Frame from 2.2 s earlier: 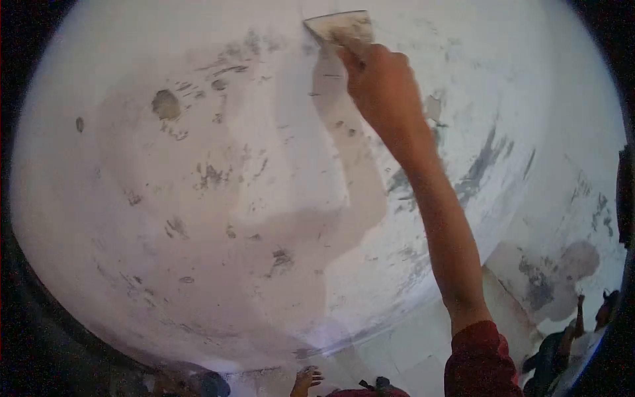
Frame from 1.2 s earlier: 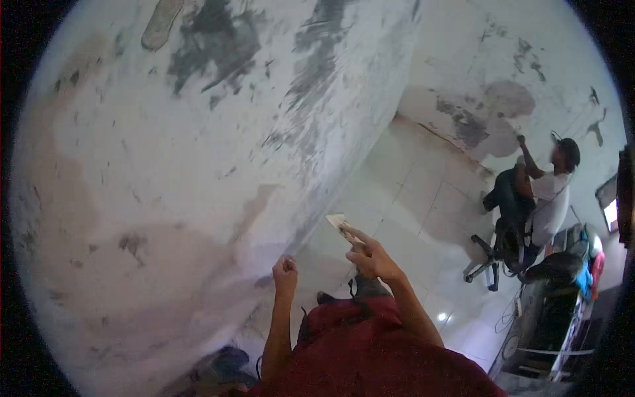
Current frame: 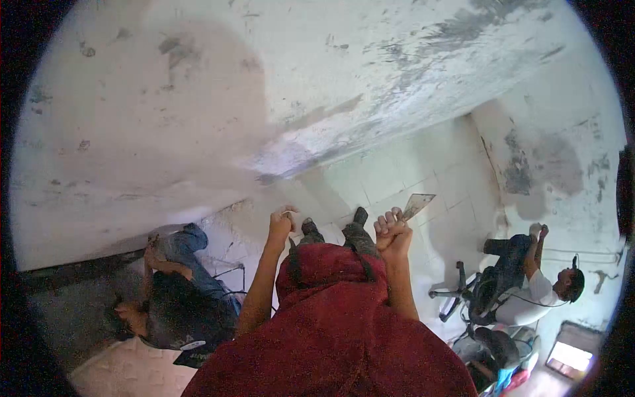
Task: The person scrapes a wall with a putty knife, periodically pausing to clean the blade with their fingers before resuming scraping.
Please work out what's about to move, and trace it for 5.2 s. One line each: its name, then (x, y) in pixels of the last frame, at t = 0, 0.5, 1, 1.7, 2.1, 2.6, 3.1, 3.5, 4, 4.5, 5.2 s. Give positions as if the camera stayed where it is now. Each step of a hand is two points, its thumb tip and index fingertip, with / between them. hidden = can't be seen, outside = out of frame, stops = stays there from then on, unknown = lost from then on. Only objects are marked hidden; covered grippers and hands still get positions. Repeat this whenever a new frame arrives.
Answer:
putty knife with wooden handle: (407, 214) (381, 214) (399, 193) (392, 158) (398, 123) hidden hidden hidden hidden hidden hidden
left hand: (289, 215)/(297, 212) (301, 208)/(304, 208) (350, 198)/(344, 198) (378, 141)/(383, 147) (414, 107)/(425, 115) unknown
right hand: (392, 221)/(396, 215) (389, 210)/(390, 200) (398, 198)/(393, 200) (408, 174)/(405, 156) (404, 129)/(402, 158) unknown

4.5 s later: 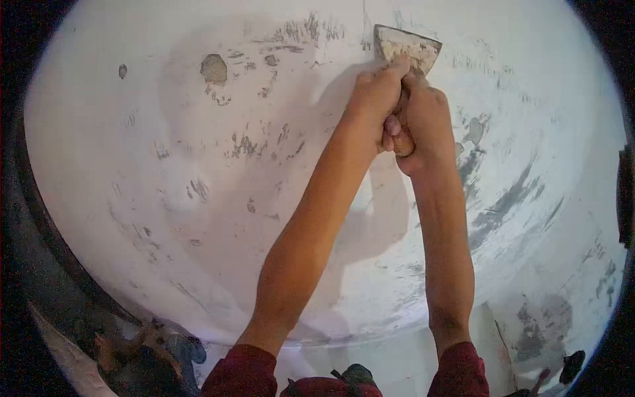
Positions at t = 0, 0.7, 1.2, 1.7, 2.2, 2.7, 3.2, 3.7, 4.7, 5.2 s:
putty knife with wooden handle: (405, 71) (406, 77) (399, 78) (395, 79) (399, 84) (399, 75) (404, 76) (411, 78) (404, 76) (403, 71)
left hand: (408, 64)/(413, 94) (401, 63)/(407, 88) (398, 59)/(402, 87) (394, 68)/(393, 95) (398, 68)/(398, 94) (399, 63)/(401, 89) (403, 66)/(407, 97) (406, 63)/(409, 85) (393, 47)/(396, 80) (396, 62)/(402, 84)
right hand: (411, 81)/(397, 97) (408, 75)/(396, 94) (397, 77)/(381, 95) (392, 84)/(375, 100) (399, 83)/(380, 102) (396, 81)/(377, 96) (405, 85)/(384, 94) (409, 80)/(392, 93) (401, 76)/(385, 88) (397, 75)/(382, 89)

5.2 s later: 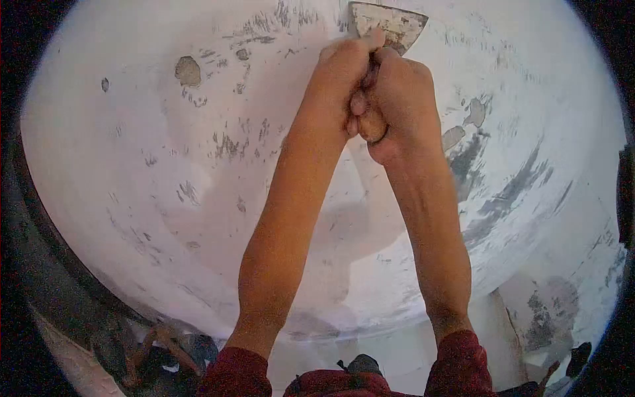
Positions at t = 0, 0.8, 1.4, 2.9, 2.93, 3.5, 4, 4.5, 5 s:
putty knife with wooden handle: (384, 49) (394, 50) (388, 44) (414, 357) (427, 369) outside outside outside outside
left hand: (375, 39)/(385, 63) (386, 37)/(391, 68) (387, 28)/(386, 56) (303, 358)/(306, 355) (294, 368)/(299, 366) outside outside outside outside
right hand: (376, 53)/(360, 70) (383, 51)/(366, 70) (379, 36)/(361, 46) (413, 355)/(405, 361) (426, 371)/(418, 375) outside outside outside outside

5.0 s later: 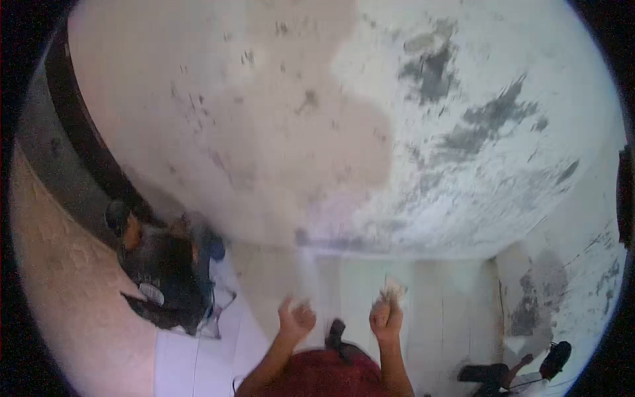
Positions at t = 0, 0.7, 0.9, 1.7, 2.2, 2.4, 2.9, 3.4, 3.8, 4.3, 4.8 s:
putty knife with wooden handle: (390, 297) (386, 258) (352, 229) (322, 99) (319, 2) outside outside outside outside outside outside
left hand: (289, 294)/(304, 304) (313, 234)/(317, 247) (301, 205)/(304, 218) (320, 77)/(336, 85) outside/(326, 4) outside/(320, 1) outside outside outside outside outside
right hand: (394, 295)/(383, 292) (385, 259)/(375, 258) (348, 237)/(347, 234) (320, 106)/(315, 116) outside/(313, 6) outside/(305, 3) outside outside outside outside outside

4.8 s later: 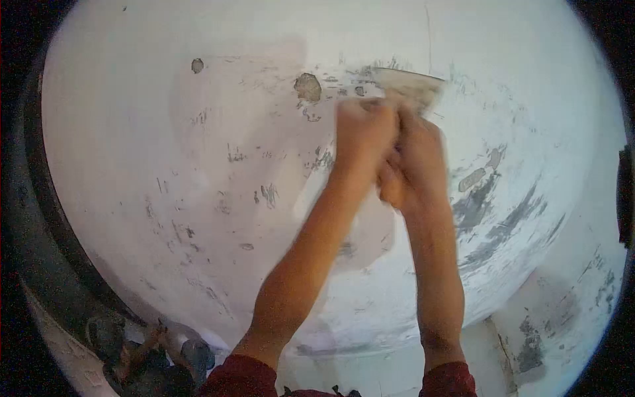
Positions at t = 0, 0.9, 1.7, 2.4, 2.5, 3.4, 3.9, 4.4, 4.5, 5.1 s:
putty knife with wooden handle: (407, 107) (336, 156) outside hidden outside outside outside outside outside (486, 392)
left hand: (388, 92)/(388, 115) (330, 173)/(337, 175) outside outside outside outside outside outside outside outside
right hand: (404, 98)/(383, 116) (333, 192)/(341, 187) outside unknown

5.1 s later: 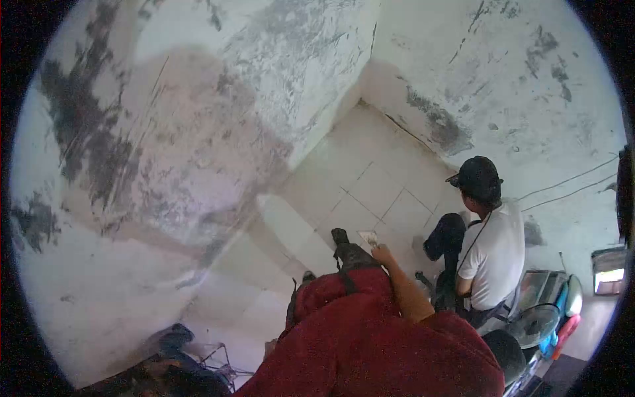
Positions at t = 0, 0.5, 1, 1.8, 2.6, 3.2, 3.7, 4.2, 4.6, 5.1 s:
putty knife with wooden handle: (373, 243) (343, 217) (347, 199) (317, 257) (332, 214) (341, 205) (302, 130) (103, 76) hidden hidden
left hand: (271, 339)/(272, 341) (275, 272)/(277, 270) (272, 273)/(276, 271) (233, 320)/(241, 323) (209, 182)/(203, 175) (221, 169)/(216, 166) (231, 135)/(237, 138) (100, 65)/(112, 62) unknown
right hand: (369, 253)/(373, 251) (350, 229)/(347, 225) (342, 208)/(340, 211) (314, 263)/(314, 266) (331, 210)/(330, 216) (339, 202)/(338, 207) (300, 133)/(298, 135) (114, 75)/(111, 83) unknown

